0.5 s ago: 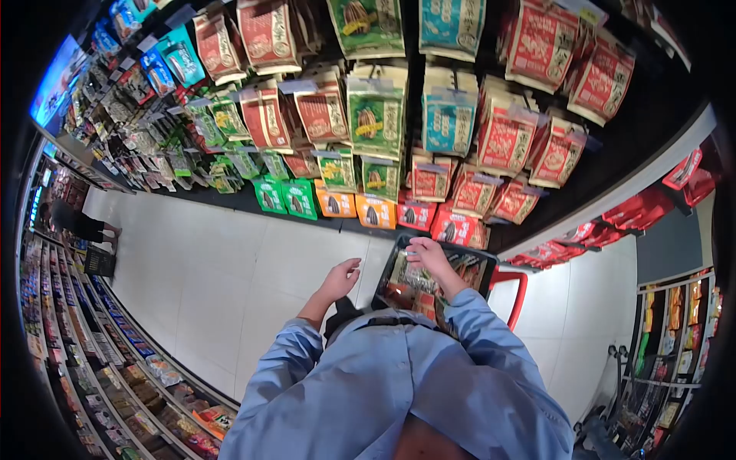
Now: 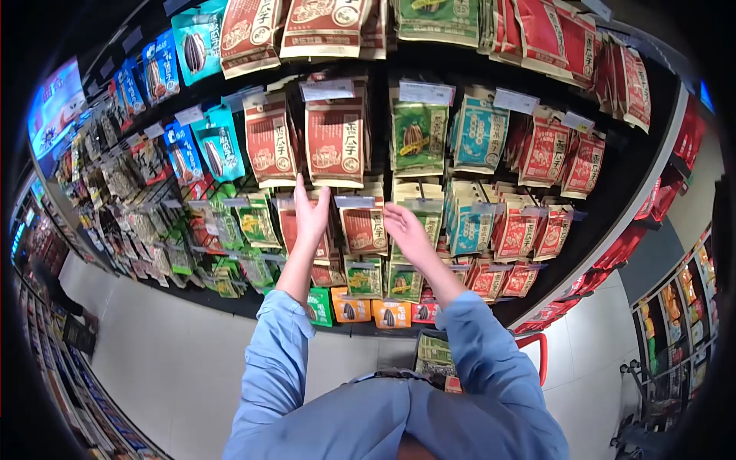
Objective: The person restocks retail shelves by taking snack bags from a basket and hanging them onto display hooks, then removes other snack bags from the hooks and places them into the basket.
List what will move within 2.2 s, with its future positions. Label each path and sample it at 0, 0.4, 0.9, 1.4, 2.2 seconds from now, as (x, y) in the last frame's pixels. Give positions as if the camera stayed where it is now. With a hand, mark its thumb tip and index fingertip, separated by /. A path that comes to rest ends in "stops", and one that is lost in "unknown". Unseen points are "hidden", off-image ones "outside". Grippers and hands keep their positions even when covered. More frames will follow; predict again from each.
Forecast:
red and tan sunflower seed bag: (336, 136) (332, 144) (323, 185) (390, 251) (448, 328)
left hand: (324, 188)/(299, 175) (307, 179)/(311, 178) (298, 227)/(308, 206) (373, 313)/(367, 274) (416, 352)/(432, 332)
right hand: (385, 221)/(386, 205) (353, 165)/(356, 161) (332, 226)/(341, 206) (409, 269)/(407, 251) (469, 333)/(453, 320)

